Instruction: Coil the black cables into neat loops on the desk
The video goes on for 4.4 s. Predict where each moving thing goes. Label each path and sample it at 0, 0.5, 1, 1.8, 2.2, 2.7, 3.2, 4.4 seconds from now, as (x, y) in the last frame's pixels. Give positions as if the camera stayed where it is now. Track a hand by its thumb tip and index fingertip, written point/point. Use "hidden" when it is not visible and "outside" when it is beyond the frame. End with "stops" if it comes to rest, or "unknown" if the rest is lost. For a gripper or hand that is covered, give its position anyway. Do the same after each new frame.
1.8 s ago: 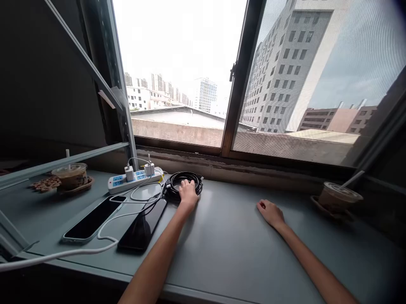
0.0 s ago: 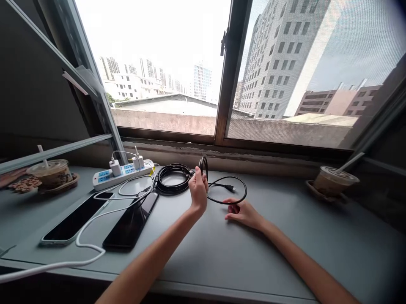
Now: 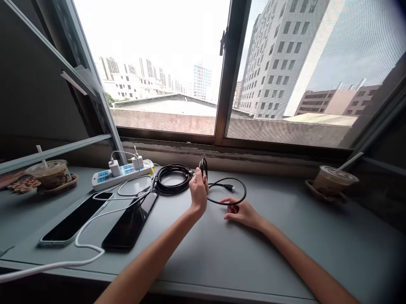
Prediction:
black HDMI cable: (214, 183) (223, 188) (224, 190) (226, 178) (224, 165) (226, 129) (205, 134) (219, 129)
left hand: (199, 165)/(201, 183) (216, 173)/(211, 183) (217, 175)/(213, 185) (220, 179)/(217, 190) (191, 156)/(196, 169) (158, 96)/(179, 132) (160, 102)/(163, 140) (248, 147)/(228, 163)
right hand: (223, 217)/(221, 204) (223, 219)/(221, 207) (223, 221)/(224, 211) (239, 185)/(233, 190) (275, 149)/(260, 151) (342, 89)/(320, 123) (247, 119)/(239, 120) (227, 131)/(225, 129)

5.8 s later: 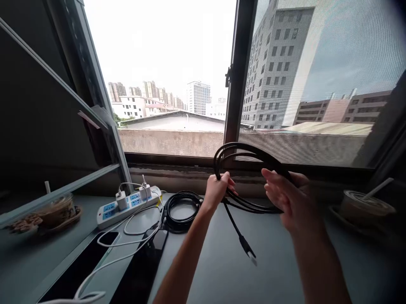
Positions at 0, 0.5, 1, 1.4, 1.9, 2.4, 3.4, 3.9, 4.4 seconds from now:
black HDMI cable: (251, 182) (257, 182) (257, 165) (241, 166) (238, 180) (239, 188) (233, 200) (247, 197) (255, 185)
left hand: (230, 173)/(234, 186) (243, 185)/(240, 204) (237, 172)/(245, 182) (217, 158)/(220, 165) (215, 167)/(221, 163) (234, 169)/(229, 162) (215, 153)/(209, 174) (231, 170)/(231, 173) (244, 188)/(235, 188)
right hand: (261, 171)/(286, 202) (267, 169)/(293, 204) (278, 163)/(296, 191) (256, 159)/(256, 163) (246, 171)/(252, 151) (250, 165)/(247, 157) (230, 194)/(226, 186) (251, 170)/(239, 161) (267, 165)/(259, 158)

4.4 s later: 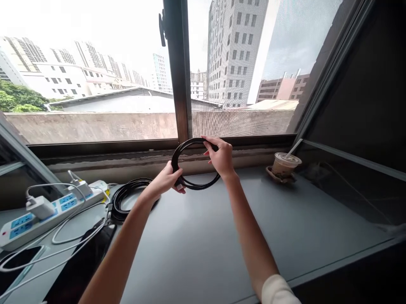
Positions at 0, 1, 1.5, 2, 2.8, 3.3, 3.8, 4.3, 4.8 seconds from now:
black HDMI cable: (197, 164) (192, 189) stops
black HDMI cable: (131, 200) (131, 200) (131, 200) (131, 200) (131, 200) (131, 200) (131, 200) (131, 202) (104, 172)
left hand: (188, 168)/(181, 170) (179, 190)/(175, 185) (164, 168)/(159, 170) (155, 182)/(149, 187) (155, 186)/(150, 189) (147, 184)/(141, 188) unknown
right hand: (206, 142)/(201, 136) (200, 180)/(202, 176) (203, 179)/(207, 169) (190, 205)/(192, 204) (180, 214)/(190, 210) (178, 208)/(188, 207) (185, 196)/(195, 193) (179, 208)/(185, 200) (176, 209)/(180, 200)

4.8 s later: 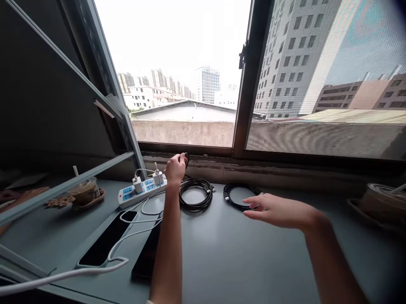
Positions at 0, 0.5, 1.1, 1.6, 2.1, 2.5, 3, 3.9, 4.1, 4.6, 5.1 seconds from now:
black HDMI cable: (182, 165) (201, 156) (231, 149) (256, 159) (239, 166) (265, 173) (273, 166) (274, 158) (283, 157) (301, 152) (298, 125)
left hand: (184, 155)/(186, 162) (182, 133)/(193, 134) (173, 141)/(183, 139) (160, 133)/(172, 141) (166, 133)/(179, 168) (258, 158)/(247, 186) (256, 166)/(253, 160) (250, 143)/(239, 164) (255, 155)/(255, 170) (277, 172)/(286, 190) (247, 134)/(250, 155)
right hand: (246, 213)/(243, 205) (218, 199)/(217, 175) (318, 139)/(312, 145) (405, 134)/(393, 154) (275, 161)/(261, 144) (267, 161)/(248, 160) (274, 160)/(261, 159) (298, 143)/(297, 161) (310, 141)/(325, 164) (329, 148)/(355, 183) (320, 143)/(331, 169)

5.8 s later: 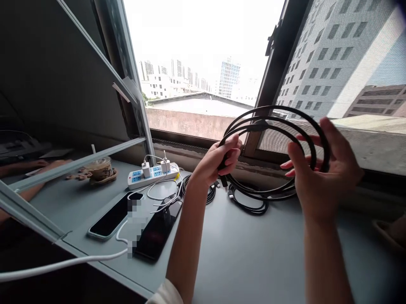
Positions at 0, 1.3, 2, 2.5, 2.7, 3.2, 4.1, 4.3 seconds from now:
black HDMI cable: (273, 153) (274, 165) (272, 176) (272, 181) (270, 180) (279, 182) (264, 169) (259, 179)
left hand: (240, 134)/(237, 151) (263, 141)/(265, 138) (285, 147)/(277, 156) (278, 142)/(264, 141) (270, 137)/(253, 129) (271, 140)/(259, 138) (252, 166)/(246, 165) (242, 173)/(241, 171)
right hand: (289, 146)/(321, 119) (307, 144)/(289, 134) (295, 154)/(287, 156) (306, 154)/(285, 154) (336, 164)/(294, 145) (283, 169)/(293, 155) (289, 151)/(288, 148) (271, 167)/(271, 161)

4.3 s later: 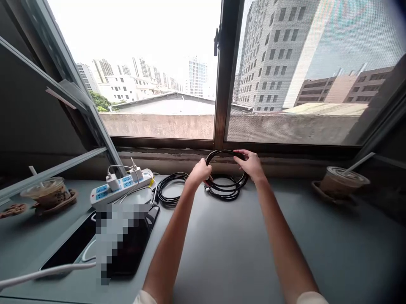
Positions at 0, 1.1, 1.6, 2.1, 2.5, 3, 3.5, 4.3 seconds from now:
black HDMI cable: (226, 170) (221, 186) (217, 189) stops
left hand: (211, 167)/(211, 166) (242, 195)/(235, 194) (238, 208)/(230, 201) (203, 192)/(204, 192) (209, 194)/(210, 193) (218, 199)/(220, 199) (237, 215)/(241, 214) (248, 229)/(251, 228)
right hand: (234, 157)/(234, 151) (231, 180)/(232, 176) (229, 179)/(232, 177) (241, 187)/(242, 186) (240, 193)/(242, 190) stops

